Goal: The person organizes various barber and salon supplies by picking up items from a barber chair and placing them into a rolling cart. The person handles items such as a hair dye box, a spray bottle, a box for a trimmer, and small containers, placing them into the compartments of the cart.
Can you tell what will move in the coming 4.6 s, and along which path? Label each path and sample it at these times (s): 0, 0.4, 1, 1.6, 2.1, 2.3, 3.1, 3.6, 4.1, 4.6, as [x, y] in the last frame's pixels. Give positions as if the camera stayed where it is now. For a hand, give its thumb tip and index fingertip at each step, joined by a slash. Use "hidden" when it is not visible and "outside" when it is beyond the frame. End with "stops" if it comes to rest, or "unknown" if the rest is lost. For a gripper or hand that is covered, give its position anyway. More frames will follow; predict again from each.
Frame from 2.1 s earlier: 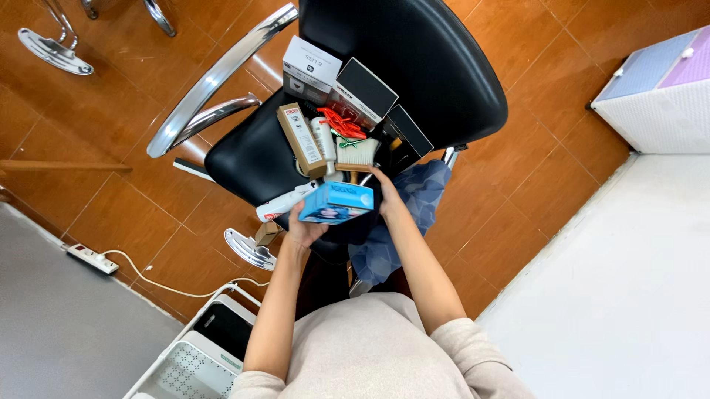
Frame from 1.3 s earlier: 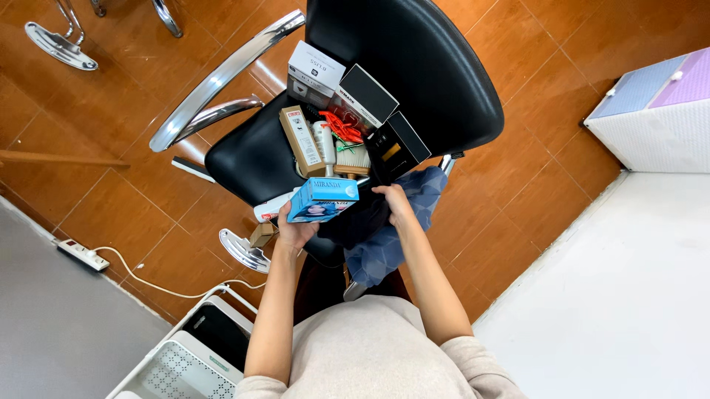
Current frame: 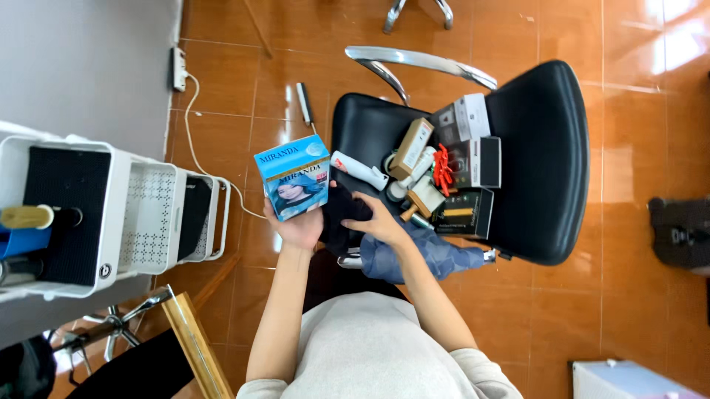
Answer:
blue Miranda hair dye box: [295, 177] [211, 245] [232, 276] [208, 228] [209, 218] [203, 210] [172, 172] [176, 167] [159, 169] [150, 173]
black cloth: [342, 218] [300, 241] [247, 270] [225, 230] [235, 226] [225, 225] [156, 198] [162, 186] [150, 185] [140, 192]
left hand: [261, 198]/[291, 164] [202, 280]/[228, 240] [215, 306]/[235, 279] [194, 255]/[206, 231] [196, 242]/[211, 217] [193, 233]/[209, 211] [157, 189]/[177, 173] [160, 184]/[173, 165] [143, 185]/[158, 167] [139, 193]/[149, 173]
right hand: [341, 226]/[343, 206] [324, 228]/[317, 203] [266, 267]/[264, 241] [243, 217]/[243, 202] [242, 212]/[243, 196] [227, 212]/[232, 194] [177, 186]/[152, 178] [180, 167]/[162, 153] [165, 163]/[153, 151] [160, 176]/[148, 162]

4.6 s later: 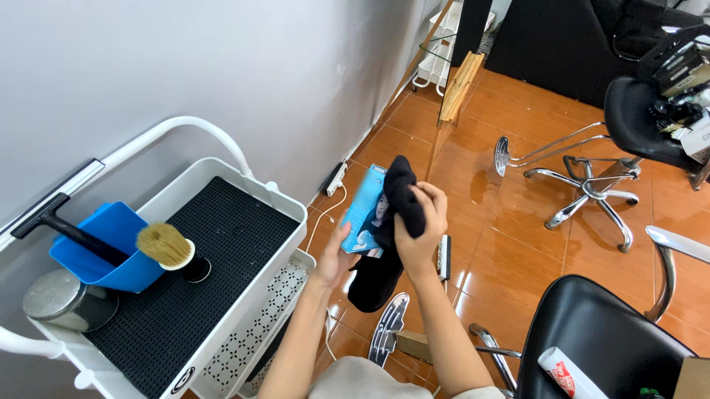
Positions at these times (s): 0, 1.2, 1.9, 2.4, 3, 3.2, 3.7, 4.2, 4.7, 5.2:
blue Miranda hair dye box: [366, 211] [339, 208] [349, 216] [342, 219] [331, 213] [334, 224] [324, 222] [313, 226] [243, 280] [191, 327]
black cloth: [395, 219] [355, 245] [366, 235] [362, 236] [336, 261] [354, 243] [329, 275] [314, 282] [279, 224] [237, 251]
left hand: [344, 225]/[360, 211] [336, 249]/[324, 200] [323, 243]/[338, 204] [322, 232]/[341, 222] [307, 217]/[325, 209] [311, 223]/[324, 210] [300, 229]/[339, 222] [282, 230]/[317, 220] [209, 299]/[239, 259] [143, 345]/[189, 303]
right hand: [398, 217]/[407, 193] [352, 251]/[348, 226] [373, 236]/[370, 214] [368, 225]/[373, 204] [340, 266]/[336, 247] [358, 246]/[359, 222] [334, 293]/[325, 268] [321, 285]/[316, 266] [267, 192]/[263, 163] [197, 259]/[183, 244]

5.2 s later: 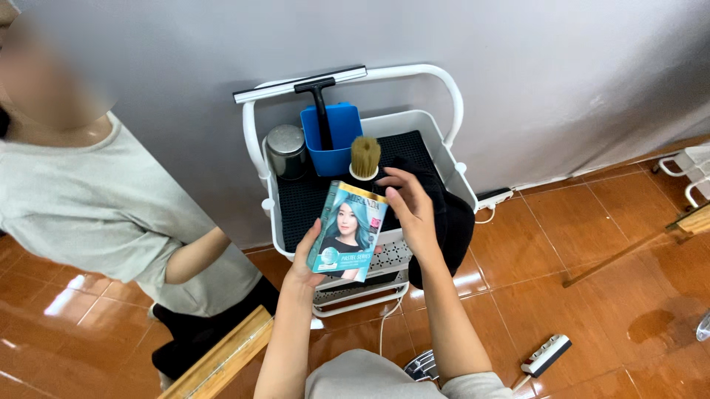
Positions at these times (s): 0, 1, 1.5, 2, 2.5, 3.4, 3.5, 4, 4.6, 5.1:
blue Miranda hair dye box: [347, 232] [318, 187] [316, 196] [318, 199] [335, 201] stops
left hand: [317, 217]/[354, 214] [305, 214]/[270, 183] [300, 216]/[270, 189] [297, 223]/[283, 199] [356, 221]/[334, 193] outside outside outside outside outside
right hand: [390, 191]/[389, 173] [329, 188]/[340, 166] [330, 215]/[341, 171] [334, 214]/[336, 186] [386, 212]/[386, 201] outside outside outside outside outside

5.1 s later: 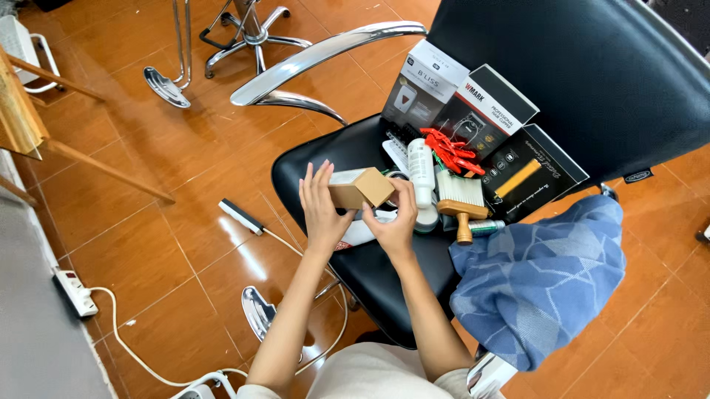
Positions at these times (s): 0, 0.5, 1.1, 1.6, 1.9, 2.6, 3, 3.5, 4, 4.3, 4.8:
long brown cardboard box: [359, 188] [276, 240] [102, 392] outside outside outside outside outside [123, 391] [127, 378] outside
left hand: [357, 205]/[329, 167] [293, 258]/[260, 233] [167, 370]/[55, 384] outside outside outside [122, 384]/outside [66, 395]/outside [163, 380]/[101, 350] [160, 387]/[125, 360] [168, 398]/[139, 365]
right hand: [366, 203]/[388, 179] [296, 236]/[303, 201] [144, 371]/[137, 322] outside/[71, 378] outside outside [137, 355]/[122, 315] [140, 371]/[136, 343] [154, 358]/[133, 311] [178, 315]/[172, 277] [177, 332]/[160, 327]

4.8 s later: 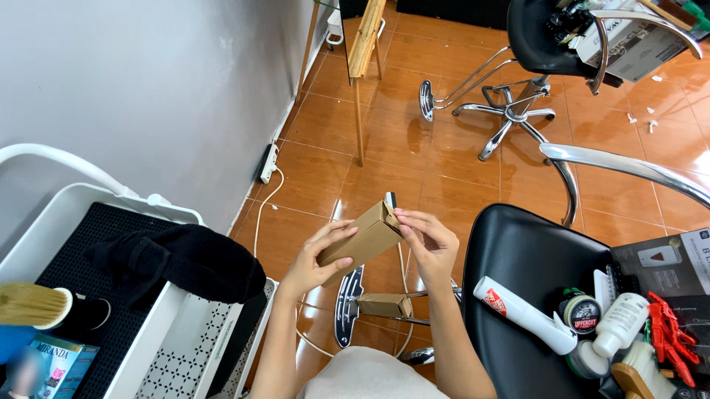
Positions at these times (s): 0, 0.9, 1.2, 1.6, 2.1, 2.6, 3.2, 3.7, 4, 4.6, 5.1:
long brown cardboard box: [359, 241] [326, 249] [299, 254] [218, 261] [139, 277] [124, 276] outside outside outside [1, 260] outside
left hand: [354, 263]/[357, 229] [328, 269]/[327, 234] [295, 282]/[291, 242] [194, 304]/[153, 274] [103, 329]/[63, 308] [102, 324]/[66, 302] [14, 295]/outside outside outside outside outside
right hand: [402, 229]/[401, 217] [355, 242]/[348, 221] [317, 246]/[320, 211] [273, 242]/[278, 210] [207, 251]/[214, 219] [175, 275]/[160, 233] [62, 242]/[16, 215] [30, 245]/outside [45, 240]/outside [52, 244]/[5, 246] [48, 250]/outside

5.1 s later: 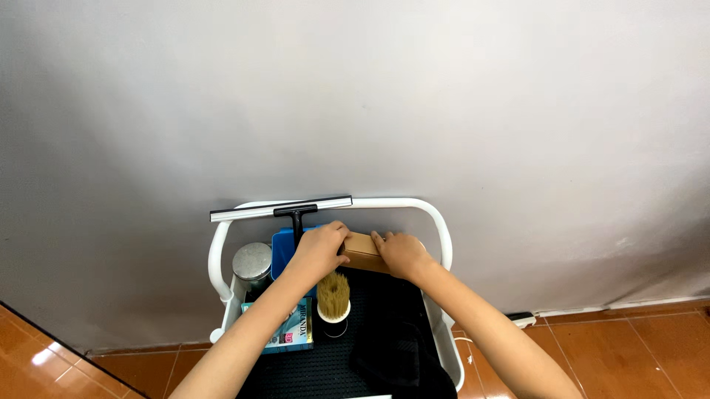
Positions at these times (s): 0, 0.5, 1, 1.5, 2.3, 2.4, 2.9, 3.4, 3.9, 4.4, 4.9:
long brown cardboard box: [364, 252] [367, 257] [364, 261] [372, 258] [376, 276] [376, 276] [376, 276] [376, 276] hidden hidden hidden
left hand: [347, 262]/[346, 237] [335, 260]/[348, 233] [334, 255]/[344, 245] [350, 249]/[354, 247] [388, 254]/[407, 227] [393, 283]/[415, 249] [398, 371]/[423, 347] outside outside unknown
right hand: [390, 259]/[373, 230] [377, 270]/[348, 237] [372, 273]/[354, 247] [389, 273]/[383, 243] [395, 285]/[406, 243] [401, 292]/[414, 251] [414, 367]/[432, 334] outside outside unknown

